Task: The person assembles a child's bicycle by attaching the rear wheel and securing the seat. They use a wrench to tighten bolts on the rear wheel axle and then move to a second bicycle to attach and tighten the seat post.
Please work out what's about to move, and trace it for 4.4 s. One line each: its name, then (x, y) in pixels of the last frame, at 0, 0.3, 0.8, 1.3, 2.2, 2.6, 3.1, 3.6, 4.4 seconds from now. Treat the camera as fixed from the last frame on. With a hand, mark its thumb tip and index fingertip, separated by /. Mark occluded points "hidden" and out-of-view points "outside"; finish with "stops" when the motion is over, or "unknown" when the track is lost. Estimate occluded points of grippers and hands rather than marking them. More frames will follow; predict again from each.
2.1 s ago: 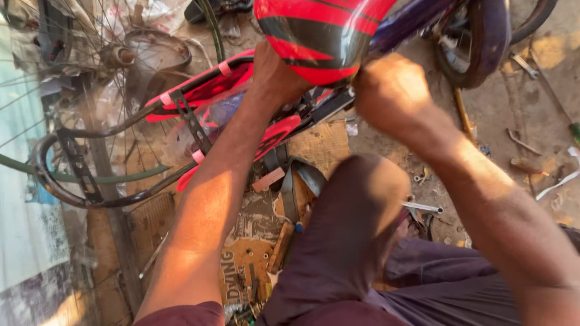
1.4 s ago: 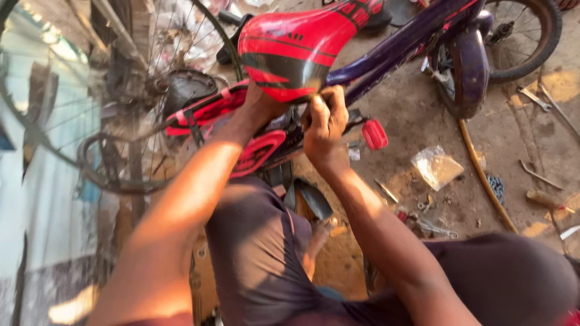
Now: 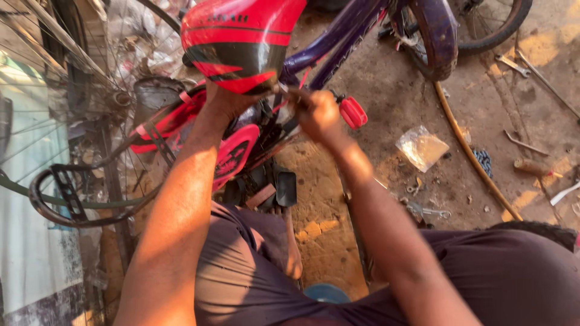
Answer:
small silver wrench: (292, 92) (296, 84) (294, 68) (256, 113) (296, 77) (266, 107) (277, 103) (281, 103) (280, 108)
left hand: (278, 97)/(265, 68) (276, 90)/(264, 64) (269, 90)/(264, 76) (267, 95)/(262, 77) (274, 86)/(262, 65) (175, 41)/(176, 30) (283, 42)/outside (296, 27)/outside (187, 67)/(183, 62)
right hand: (286, 99)/(283, 87) (308, 83)/(310, 79) (318, 66)/(307, 81) (252, 135)/(247, 126) (306, 79)/(307, 78) (267, 135)/(252, 130) (270, 130)/(253, 119) (270, 129)/(254, 119) (278, 122)/(281, 107)

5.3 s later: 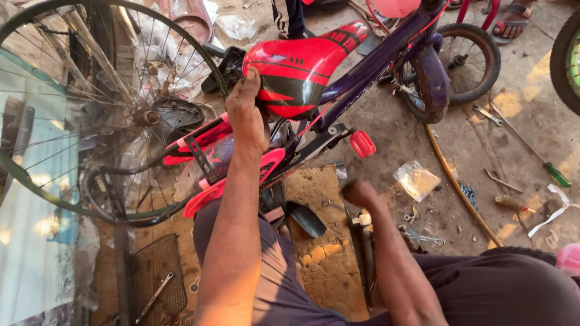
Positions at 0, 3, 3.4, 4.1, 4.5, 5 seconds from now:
purple child's bicycle with red seat: (313, 110) (314, 109) (318, 104) (269, 108) (271, 109) (287, 111)
left hand: (250, 72)/(261, 75) (282, 119)/(278, 119) (278, 106)/(272, 88) (267, 115)/(271, 101) (268, 109)/(272, 103) (267, 115)/(268, 107)
right hand: (341, 176)/(344, 183) (218, 24)/(239, 20) (320, 78)/(319, 72) (275, 101)/(278, 112) (272, 100)/(275, 107) (328, 213)/(330, 215)

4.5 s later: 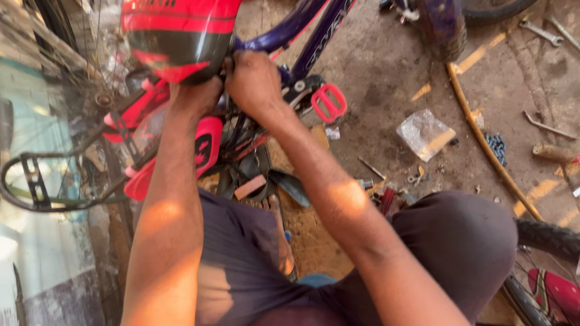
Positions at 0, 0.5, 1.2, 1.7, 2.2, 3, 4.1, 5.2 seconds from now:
purple child's bicycle with red seat: (237, 65) (256, 68) (256, 64) (258, 62) (261, 64) (264, 65) (265, 66) (267, 60)
small silver wrench: (331, 194) (331, 194) (332, 192) (319, 183) (264, 75) (265, 64) (250, 130) (327, 200)
left hand: (222, 69)/(227, 61) (226, 76)/(226, 65) (249, 67)/(237, 58) (238, 63)/(236, 52) (245, 71)/(244, 56) (249, 61)/(242, 45) (247, 60)/(247, 49) (169, 21)/(171, 7)
right hand: (224, 58)/(232, 65) (326, 175)/(328, 177) (333, 198)/(333, 184) (322, 186)/(321, 183) (279, 85)/(279, 76) (278, 64)/(285, 58) (268, 150)/(270, 148) outside

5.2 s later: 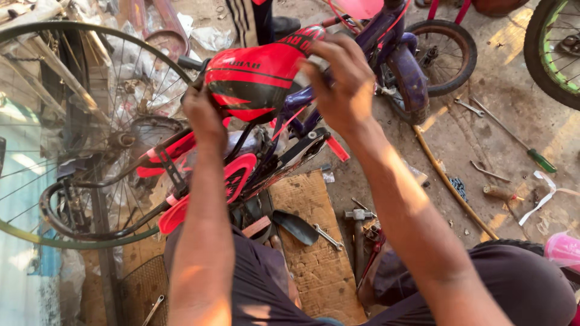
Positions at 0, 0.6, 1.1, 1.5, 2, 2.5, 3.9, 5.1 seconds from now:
purple child's bicycle with red seat: (285, 116) (286, 113) (294, 111) (299, 127) (292, 134) (296, 133) (290, 116) (287, 119)
left hand: (211, 82)/(214, 72) (233, 55)/(233, 64) (227, 57)/(224, 67) (231, 77)/(232, 82) (225, 72)/(226, 82) (220, 79)/(232, 82) (211, 103)/(221, 98) (239, 108)/(233, 105)
right hand: (299, 67)/(308, 54) (245, 58)/(255, 61) (245, 60)/(258, 64) (244, 79)/(259, 81) (252, 78)/(265, 73) (248, 79)/(258, 79) (213, 53)/(217, 48) (240, 52)/(246, 49)

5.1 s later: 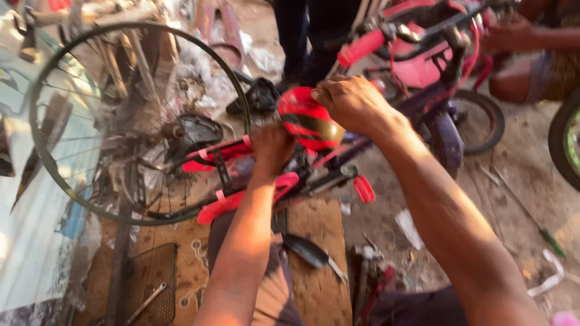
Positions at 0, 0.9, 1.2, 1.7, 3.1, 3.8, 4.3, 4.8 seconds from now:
purple child's bicycle with red seat: (331, 152) (334, 147) (335, 149) (326, 143) (293, 143) (317, 143) (328, 142) (330, 147)
left hand: (285, 131)/(280, 127) (300, 137)/(290, 132) (301, 137)/(293, 129) (308, 140)/(307, 131) (276, 145)/(280, 138) (292, 130)/(289, 113) (299, 131)/(304, 117) (314, 126)/(313, 112)
right hand: (315, 91)/(319, 89) (322, 17)/outside (304, 89)/(305, 86) (351, 141)/(352, 138) (292, 141)/(297, 147) (310, 136)/(309, 139) (339, 124)/(334, 128) unknown

